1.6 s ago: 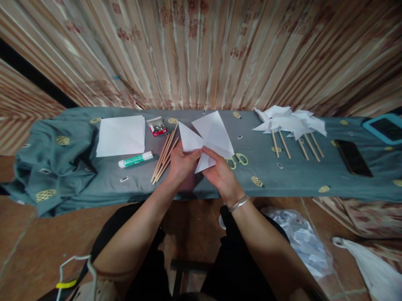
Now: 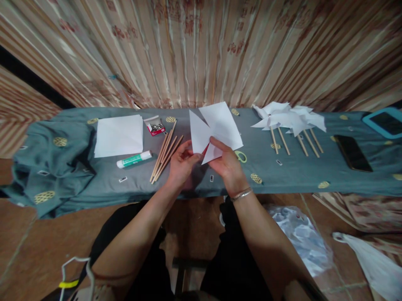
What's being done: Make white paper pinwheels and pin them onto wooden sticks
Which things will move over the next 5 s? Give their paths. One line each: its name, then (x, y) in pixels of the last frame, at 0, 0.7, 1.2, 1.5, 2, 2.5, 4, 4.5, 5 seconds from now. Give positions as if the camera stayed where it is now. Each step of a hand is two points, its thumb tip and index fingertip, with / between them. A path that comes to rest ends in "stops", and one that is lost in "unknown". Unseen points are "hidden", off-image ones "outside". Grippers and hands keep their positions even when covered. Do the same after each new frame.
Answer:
white paper square with diagonal slits: (214, 133) (215, 133) (209, 131) (205, 135) (197, 141) (187, 136) (181, 130) (184, 132) (184, 134)
scissors with pale green handles: (239, 156) (239, 156) (239, 156) (239, 156) (233, 155) (230, 154) (219, 168) stops
left hand: (203, 155)/(196, 142) (202, 162)/(197, 149) (204, 156)/(197, 145) (202, 155)/(196, 148) (193, 154)/(189, 148) (185, 149)/(181, 144) (178, 144)/(176, 139) (179, 147)/(177, 143) (179, 147)/(176, 144)
right hand: (210, 139)/(214, 129) (211, 139)/(216, 132) (205, 142)/(210, 132) (202, 147)/(208, 135) (214, 144)/(216, 144) (234, 155)/(232, 150) (226, 179)/(211, 170) (224, 182)/(212, 174) (223, 184)/(213, 176)

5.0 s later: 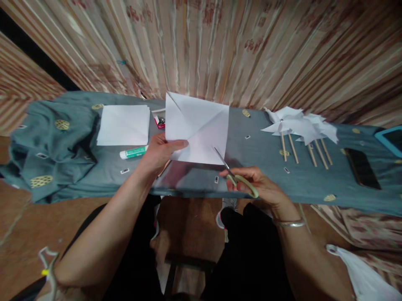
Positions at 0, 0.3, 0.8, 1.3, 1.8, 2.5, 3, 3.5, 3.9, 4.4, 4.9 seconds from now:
white paper square with diagonal slits: (196, 130) (197, 131) (196, 131) (200, 134) (202, 137) (205, 141) (207, 142) (206, 142) (205, 141) (200, 138) (217, 162)
scissors with pale green handles: (231, 172) (230, 174) (229, 173) (229, 174) (229, 175) (229, 175) (229, 176) (230, 176) (229, 176) (258, 155) (255, 147)
left hand: (189, 143)/(185, 140) (189, 145)/(186, 141) (189, 145)/(185, 139) (191, 147)/(189, 143) (194, 150)/(192, 145) (198, 155)/(194, 151) (198, 157)/(196, 153) (199, 157)/(196, 152) (198, 157)/(195, 153) (194, 152)/(190, 148) (207, 169)/(202, 164)
right hand: (233, 187)/(221, 177) (232, 191)/(220, 179) (228, 191)/(221, 178) (227, 192)/(220, 180) (226, 191)/(219, 180) (226, 194)/(224, 187) (224, 194)/(225, 188) (224, 195)/(223, 186) (223, 194)/(221, 186) (252, 160)/(244, 156) (239, 157)/(240, 147)

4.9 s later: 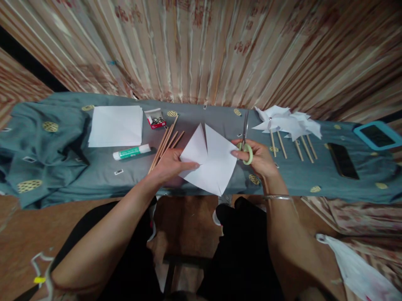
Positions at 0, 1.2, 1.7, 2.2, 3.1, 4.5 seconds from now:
white paper square with diagonal slits: (210, 160) (196, 139) (198, 141) (195, 134) (184, 125) (183, 125)
scissors with pale green handles: (244, 144) (231, 139) (232, 139) (232, 136) (208, 169) (204, 169)
left hand: (201, 167)/(196, 162) (190, 159)/(188, 160) (193, 159)/(188, 161) (196, 146)/(192, 141) (187, 139)/(182, 138) (186, 139)/(179, 139)
right hand: (230, 154)/(232, 145) (216, 149)/(221, 140) (216, 145)/(223, 139) (213, 139)/(220, 134) (204, 176)/(198, 175) (197, 182)/(196, 176)

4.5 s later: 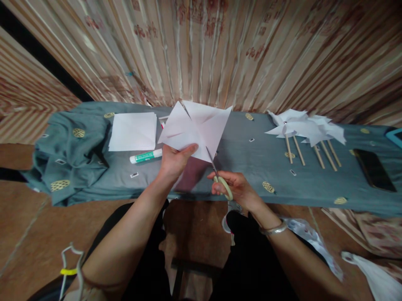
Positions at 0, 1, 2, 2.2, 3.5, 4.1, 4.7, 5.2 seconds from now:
white paper square with diagonal slits: (197, 130) (201, 135) (203, 141) (205, 140) (208, 141) (207, 141) (206, 141) (220, 155)
scissors with pale green handles: (217, 175) (218, 173) (220, 174) (221, 174) (221, 174) (221, 174) (242, 181) (253, 167)
left hand: (200, 145)/(192, 144) (204, 149)/(195, 137) (206, 154)/(199, 144) (206, 155)/(201, 146) (207, 157)/(202, 149) (207, 156)/(202, 147) (208, 151)/(202, 142) (223, 170)/(220, 164)
right hand: (210, 188)/(209, 181) (209, 185)/(210, 179) (209, 184)/(210, 179) (209, 184)/(209, 180) (212, 181)/(210, 181) (210, 182)/(210, 182) (238, 195)/(234, 190) (255, 173)/(262, 159)

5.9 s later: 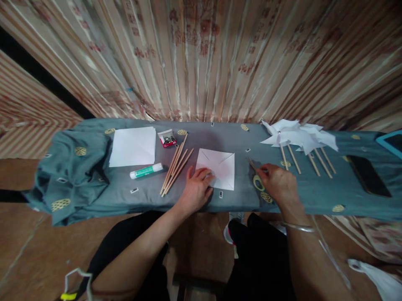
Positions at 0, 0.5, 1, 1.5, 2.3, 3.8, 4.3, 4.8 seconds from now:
green and white glue stick: (144, 171) (144, 171) (144, 171) (144, 171) (199, 149) (228, 156) (225, 159) (223, 161)
white glue stick cap: (158, 167) (158, 167) (158, 167) (171, 165) (196, 162) hidden hidden hidden
left hand: (210, 189)/(216, 180) (207, 185)/(214, 179) (205, 179)/(209, 165) (176, 161)/(158, 135) (172, 149)/(164, 139) (209, 173)/(212, 169) (210, 175)/(212, 171) (210, 175)/(213, 173)
right hand: (256, 169)/(258, 171) (217, 175)/(213, 167) (213, 164)/(214, 166) (168, 166)/(163, 158) (196, 150)/(195, 149) (222, 160)/(225, 158) (219, 164)/(221, 160) (218, 167)/(218, 161)

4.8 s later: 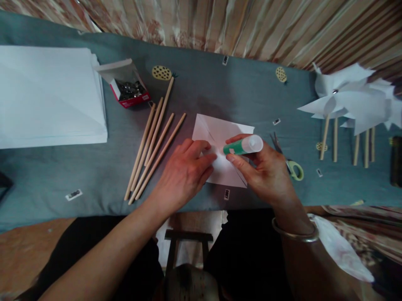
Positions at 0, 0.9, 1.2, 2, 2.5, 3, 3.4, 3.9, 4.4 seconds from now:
green and white glue stick: (241, 146) (239, 145) (240, 144) (241, 146) (240, 146) (239, 144) (240, 143) (268, 145) (263, 158)
left hand: (212, 167)/(215, 160) (211, 168)/(216, 160) (211, 167)/(215, 161) (211, 168)/(215, 160) (212, 167)/(216, 160) (211, 167)/(216, 160) (211, 167)/(216, 159) (210, 167)/(215, 161) (210, 171)/(209, 151)
right hand: (228, 156)/(228, 144) (226, 155)/(226, 146) (226, 154)/(228, 145) (227, 156)/(230, 146) (225, 156)/(228, 148) (224, 153)/(227, 145) (225, 152)/(229, 143) (255, 149)/(248, 146) (270, 151)/(255, 151)

